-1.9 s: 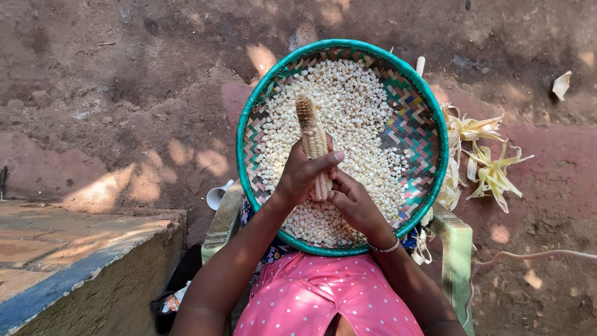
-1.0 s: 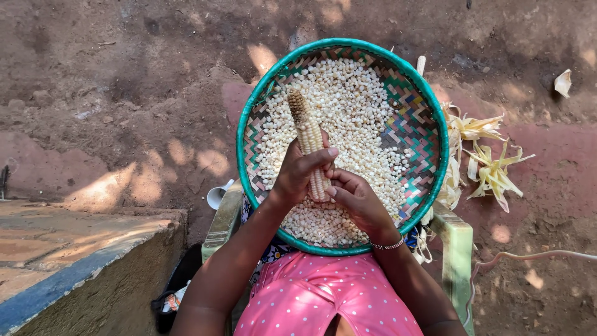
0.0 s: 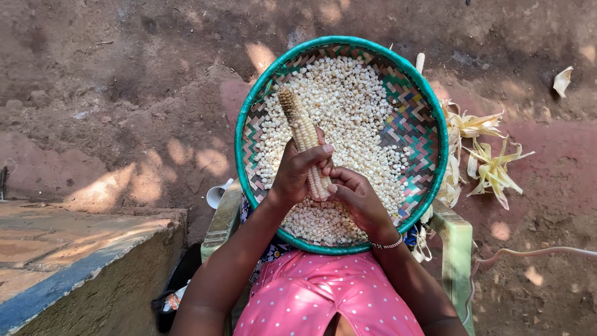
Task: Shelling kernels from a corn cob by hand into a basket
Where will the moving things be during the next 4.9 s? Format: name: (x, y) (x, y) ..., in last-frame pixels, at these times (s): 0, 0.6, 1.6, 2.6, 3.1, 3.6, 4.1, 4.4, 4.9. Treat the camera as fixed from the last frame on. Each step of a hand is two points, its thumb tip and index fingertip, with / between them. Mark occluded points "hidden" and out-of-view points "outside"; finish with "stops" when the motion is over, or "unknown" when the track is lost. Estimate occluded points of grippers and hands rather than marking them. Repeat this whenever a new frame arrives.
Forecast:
corn cob: (305, 143) (314, 146) (304, 141) (313, 144) (307, 142) (314, 147) (312, 144) (306, 149) (321, 151)
left hand: (333, 149)/(326, 144) (336, 152)/(332, 154) (324, 135)/(324, 142) (339, 143)/(332, 148) (329, 136)/(324, 141) (343, 149)/(335, 151) (339, 139)/(331, 149) (331, 146)/(324, 154) (346, 153)/(336, 153)
right hand: (331, 186)/(324, 175) (324, 191)/(318, 171) (327, 187)/(314, 173) (319, 199)/(311, 180) (329, 194)/(309, 175) (316, 204)/(313, 165) (320, 192)/(315, 167) (316, 193)/(314, 167) (334, 197)/(332, 169)

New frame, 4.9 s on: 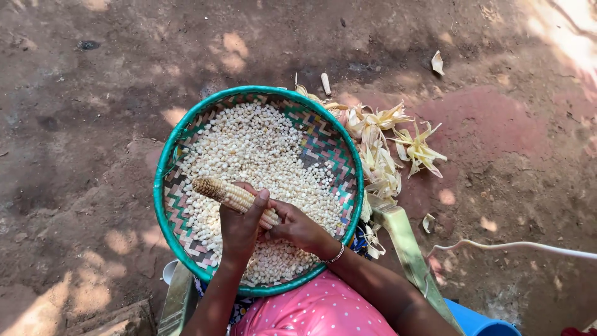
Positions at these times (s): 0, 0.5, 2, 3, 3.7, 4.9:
left hand: (262, 192)/(255, 195) (268, 196)/(260, 197) (274, 211)/(268, 212) (268, 203)/(260, 205) (260, 200)/(256, 206) (270, 203)/(263, 209)
right hand: (263, 238)/(252, 212) (266, 244)/(260, 216) (257, 258)/(256, 245) (255, 255)/(245, 230) (256, 248)/(245, 236) (260, 246)/(248, 228)

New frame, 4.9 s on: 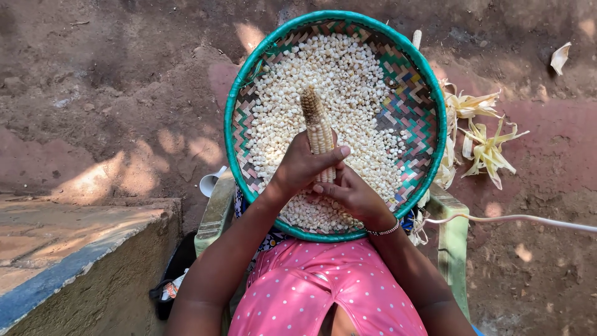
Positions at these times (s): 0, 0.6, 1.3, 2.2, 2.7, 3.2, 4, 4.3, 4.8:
corn cob: (319, 136) (321, 142) (322, 140) (318, 137) (320, 135) (320, 135) (321, 130) (340, 127) (334, 123)
left hand: (349, 151)/(337, 154) (349, 151)/(334, 153) (349, 153)/(337, 153) (343, 150)/(335, 150) (345, 150)/(336, 150) (348, 152)/(337, 154) (346, 144)/(335, 121) (357, 164)/(349, 130) (359, 151)/(341, 128)
right hand: (316, 190)/(309, 168) (315, 188)/(309, 166) (318, 191)/(313, 167) (320, 187)/(308, 164) (317, 187)/(309, 163) (315, 185)/(310, 167) (340, 162)/(316, 151) (379, 142)/(329, 133) (382, 144)/(327, 131)

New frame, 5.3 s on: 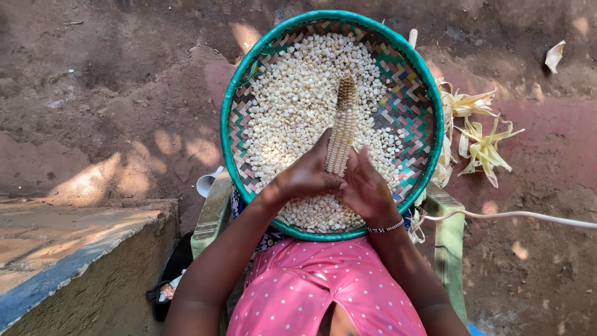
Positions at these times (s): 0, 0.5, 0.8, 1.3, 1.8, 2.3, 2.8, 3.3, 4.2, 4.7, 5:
corn cob: (341, 129) (331, 126) (334, 125) (338, 133) (331, 132) (333, 130) (337, 145) (321, 130) (316, 143) stops
left hand: (350, 183)/(351, 131) (344, 172)/(344, 135) (337, 181)/(339, 136) (348, 159)/(358, 144) (340, 143)/(349, 146) (344, 147)/(343, 148) (346, 156)/(348, 158) (346, 147)/(336, 137) (339, 141)/(343, 132) (346, 142)/(347, 140) (344, 141)/(340, 140)
right hand: (365, 146)/(329, 133) (339, 164)/(326, 141) (335, 169)/(325, 140) (323, 180)/(329, 135) (331, 181)/(321, 166) (325, 178)/(323, 169) (330, 191)/(325, 173) (349, 159)/(320, 148) (330, 172)/(323, 153) (343, 162)/(325, 150) (351, 159)/(330, 152)

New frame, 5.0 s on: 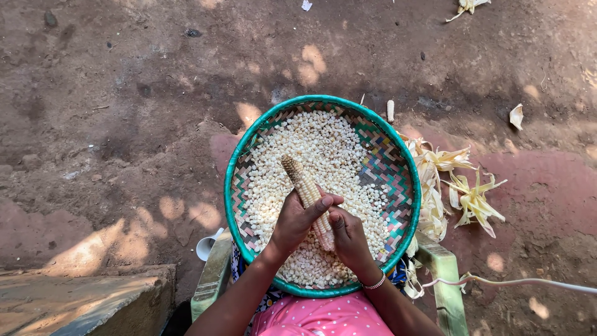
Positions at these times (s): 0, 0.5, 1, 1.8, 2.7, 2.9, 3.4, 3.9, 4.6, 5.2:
corn cob: (310, 202) (311, 203) (316, 206) (315, 205) (313, 212) (315, 209) (318, 213) (316, 210) (311, 216) (314, 220)
left hand: (330, 197)/(328, 197) (333, 200)/(333, 202) (337, 205)/(337, 202) (335, 203)/(335, 195) (332, 199)/(334, 188) (335, 203)/(335, 188) (341, 214)/(343, 192) (333, 201)/(337, 183) (328, 197)/(338, 186) (320, 190)/(339, 188)
right hand: (339, 213)/(321, 208) (337, 215)/(320, 224) (340, 201)/(320, 213) (336, 204)/(316, 206) (333, 216)/(312, 211) (341, 206)/(317, 207) (338, 211)/(323, 221) (327, 209)/(312, 204) (321, 212)/(308, 207) (327, 211)/(308, 211)

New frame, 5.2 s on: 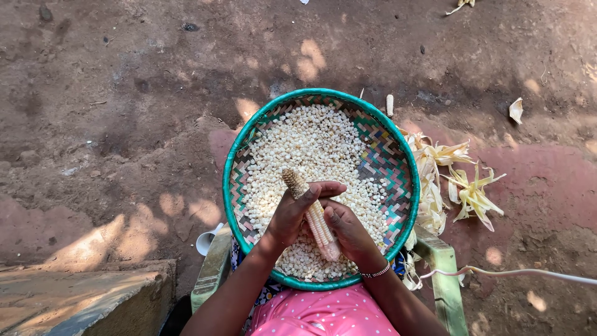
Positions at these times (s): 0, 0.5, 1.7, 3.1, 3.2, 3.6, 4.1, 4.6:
corn cob: (312, 214) (315, 215) (318, 218) (322, 219) (323, 220) stops
left hand: (319, 184)/(337, 182) (327, 191)/(343, 190) (335, 200)/(344, 188) (339, 208)/(346, 185) (340, 207)/(346, 185) (346, 219)/(352, 186) (343, 213)/(349, 183) (344, 216)/(347, 183)
right hand: (325, 205)/(306, 205) (333, 209)/(313, 215) (329, 201)/(311, 214) (334, 205)/(318, 216) (335, 203)/(319, 215) (341, 191)/(323, 209) (339, 202)/(331, 216) (342, 211)/(324, 212)

